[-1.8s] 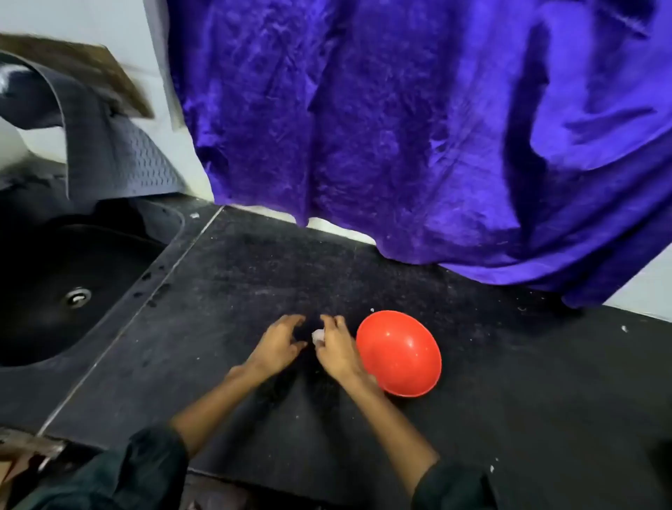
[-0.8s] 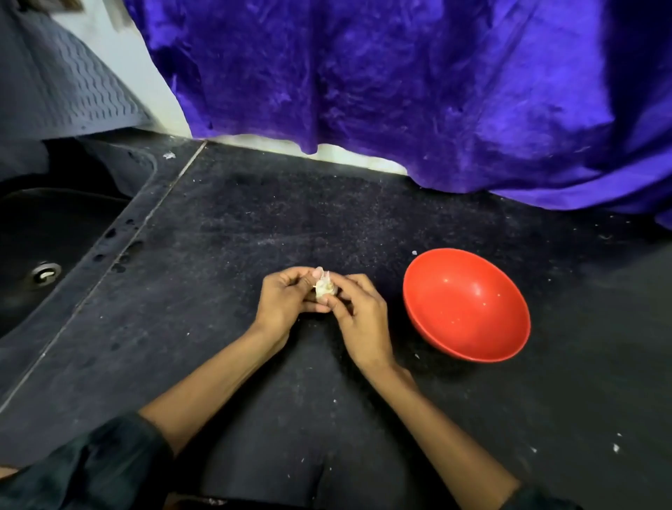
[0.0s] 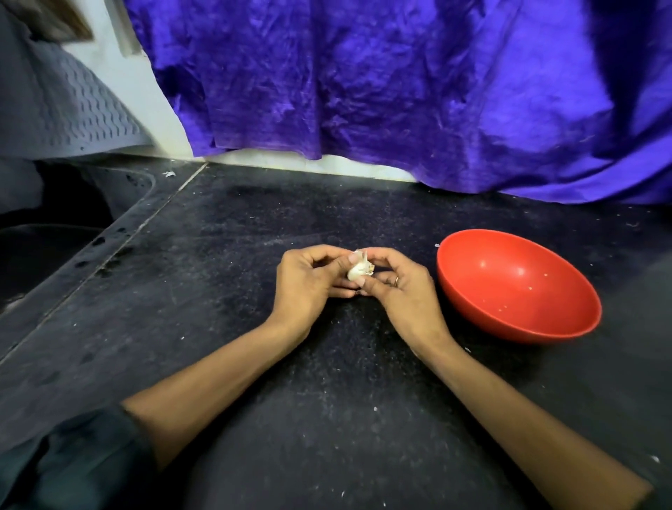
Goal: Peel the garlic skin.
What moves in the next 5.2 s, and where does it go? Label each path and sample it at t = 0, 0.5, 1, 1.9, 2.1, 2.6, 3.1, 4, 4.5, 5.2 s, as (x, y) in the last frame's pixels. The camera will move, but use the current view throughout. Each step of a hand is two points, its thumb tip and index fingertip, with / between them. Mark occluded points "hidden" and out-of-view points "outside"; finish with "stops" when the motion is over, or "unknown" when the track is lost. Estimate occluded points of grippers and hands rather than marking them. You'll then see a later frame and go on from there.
left hand: (355, 254)/(359, 256) (342, 249)/(343, 257) (324, 248)/(334, 238) (360, 253)/(354, 277) (358, 254)/(353, 276) (366, 258)/(362, 265) (350, 262)/(355, 263) (341, 247)/(341, 259) (350, 253)/(358, 250) (339, 253)/(354, 258)
right hand: (354, 279)/(354, 255) (356, 277)/(352, 254) (356, 278)/(356, 252) (362, 270)/(360, 252) (367, 271)/(358, 249) (353, 281)/(355, 258) (353, 283)/(355, 261) (346, 283)/(349, 261) (358, 272)/(359, 253) (362, 269)/(356, 250)

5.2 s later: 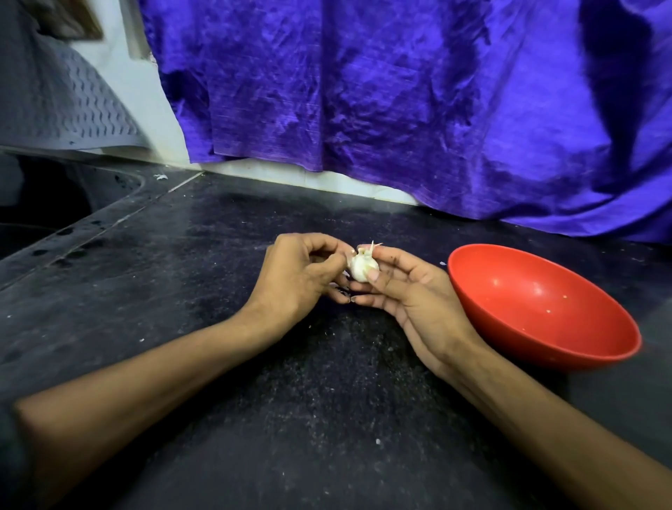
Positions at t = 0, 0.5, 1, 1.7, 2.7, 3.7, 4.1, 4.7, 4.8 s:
left hand: (338, 256)/(355, 261) (332, 246)/(342, 253) (354, 253)/(361, 252) (336, 248)/(345, 254) (364, 254)/(366, 248) (362, 250)/(356, 255) (351, 240)/(349, 253) (349, 248)/(358, 249) (368, 251)/(369, 262)

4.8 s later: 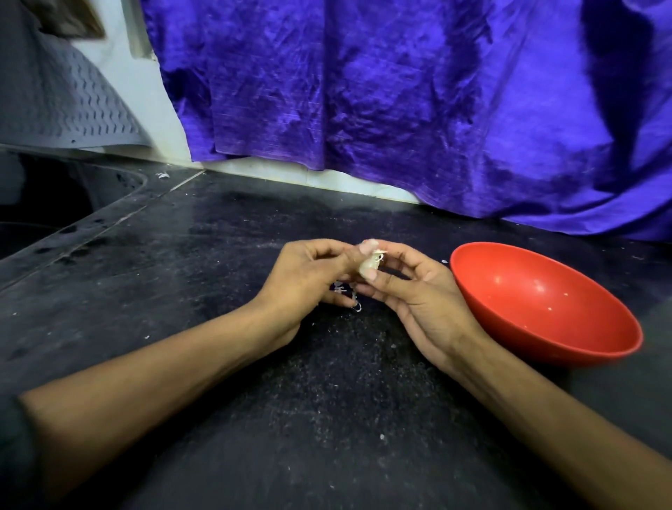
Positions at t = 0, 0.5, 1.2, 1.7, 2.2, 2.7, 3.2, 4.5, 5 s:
left hand: (371, 250)/(372, 260) (347, 243)/(350, 257) (352, 241)/(359, 254) (374, 251)/(369, 267) (357, 261)/(360, 264) (344, 248)/(347, 255) (364, 236)/(372, 250) (375, 278)/(369, 252) (375, 268)/(366, 274)
right hand: (366, 275)/(361, 247) (360, 282)/(355, 248) (364, 274)/(363, 246) (361, 280)/(367, 253) (359, 283)/(367, 253) (370, 269)/(362, 249) (372, 267)/(367, 242) (378, 249)/(362, 258) (369, 257)/(367, 257)

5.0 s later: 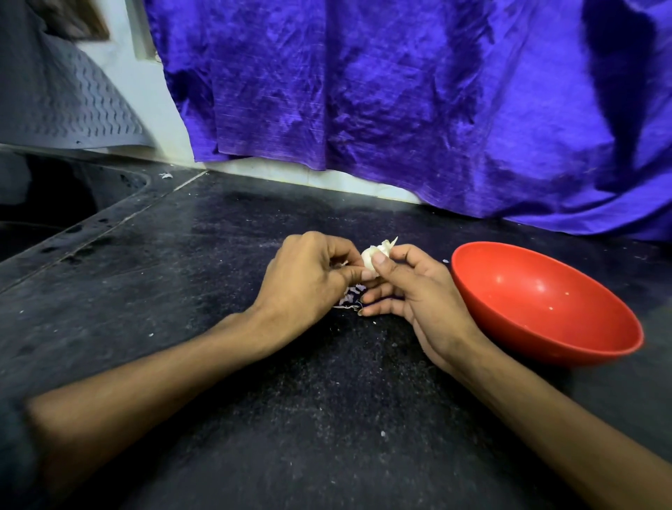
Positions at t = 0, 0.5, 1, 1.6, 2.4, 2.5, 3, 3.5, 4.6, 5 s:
white garlic bulb: (376, 258) (381, 253) (375, 250) (366, 266) (358, 268) (359, 268) (370, 265) (373, 264) (364, 263) (365, 268)
left hand: (376, 267)/(367, 272) (358, 249)/(357, 257) (354, 249)/(360, 246) (368, 258)/(364, 261) (354, 246)/(354, 254) (351, 246)/(353, 255) (349, 242)/(357, 246) (350, 245)/(354, 246) (345, 250)/(354, 259) (369, 253)/(361, 264)
right hand: (370, 256)/(368, 256) (380, 251)/(368, 248) (377, 254)/(366, 244) (353, 282)/(351, 248) (348, 279)/(351, 260) (348, 279)/(352, 262) (360, 281)/(357, 248) (359, 275)/(364, 247) (361, 280)/(358, 247) (357, 285)/(361, 247)

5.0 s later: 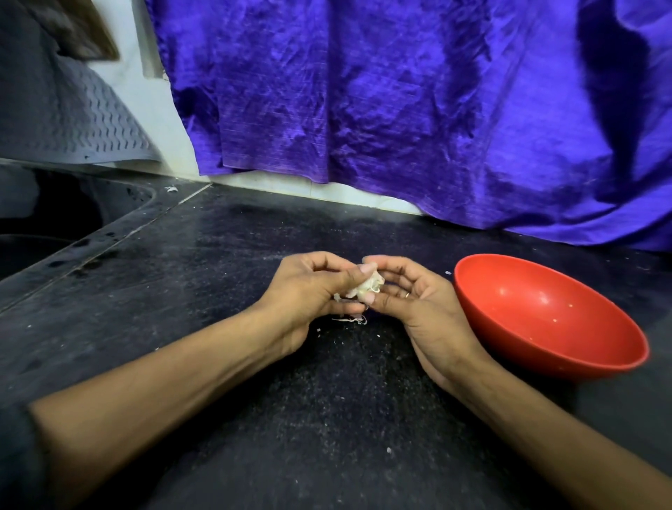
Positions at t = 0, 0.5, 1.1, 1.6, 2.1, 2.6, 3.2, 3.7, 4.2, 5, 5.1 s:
white garlic bulb: (369, 282) (364, 279) (370, 273) (376, 273) (372, 277) (373, 272) (379, 273) (372, 278) (374, 273) (374, 271) (381, 272)
left hand: (373, 267)/(364, 277) (358, 262)/(360, 278) (357, 253)/(358, 264) (347, 256)/(358, 269) (369, 265)/(363, 274) (362, 265)/(365, 272) (375, 246)/(364, 274) (372, 275)/(367, 282) (363, 263)/(365, 278) (359, 257)/(373, 271) (381, 259)/(378, 274)
right hand: (360, 299)/(364, 260) (365, 297)/(359, 263) (374, 284)/(358, 256) (372, 286)/(368, 254) (367, 293)/(362, 260) (373, 287)/(365, 257) (373, 286)/(370, 256) (368, 298)/(365, 262) (371, 287)/(371, 265) stops

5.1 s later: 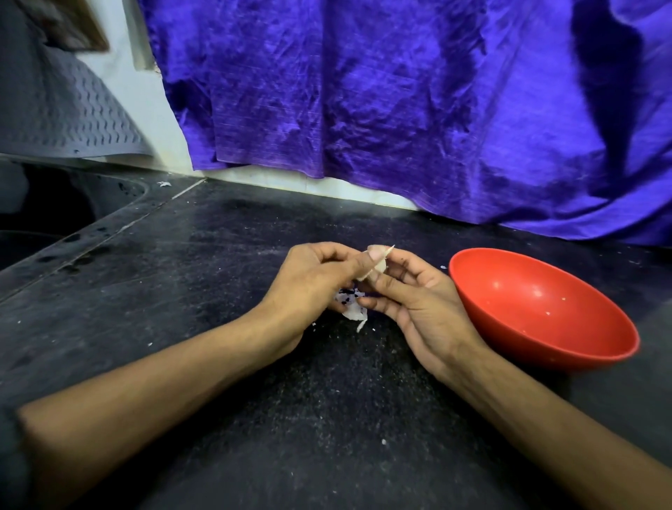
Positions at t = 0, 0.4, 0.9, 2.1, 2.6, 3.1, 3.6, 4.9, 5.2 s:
white garlic bulb: (376, 265) (373, 269) (372, 264) (374, 262) (374, 262) (371, 269) (367, 267) (368, 272) (363, 273)
left hand: (376, 253)/(373, 268) (362, 268)/(366, 266) (353, 263)/(362, 261) (354, 263)/(354, 273) (362, 269)/(363, 277) (372, 267)/(368, 271) (353, 265)/(356, 267) (376, 268)/(364, 274) (356, 261)/(355, 271)
right hand: (369, 277)/(365, 252) (358, 288)/(369, 258) (365, 280)/(371, 261) (362, 274)/(369, 258) (369, 275)/(369, 251) (356, 288)/(359, 249) stops

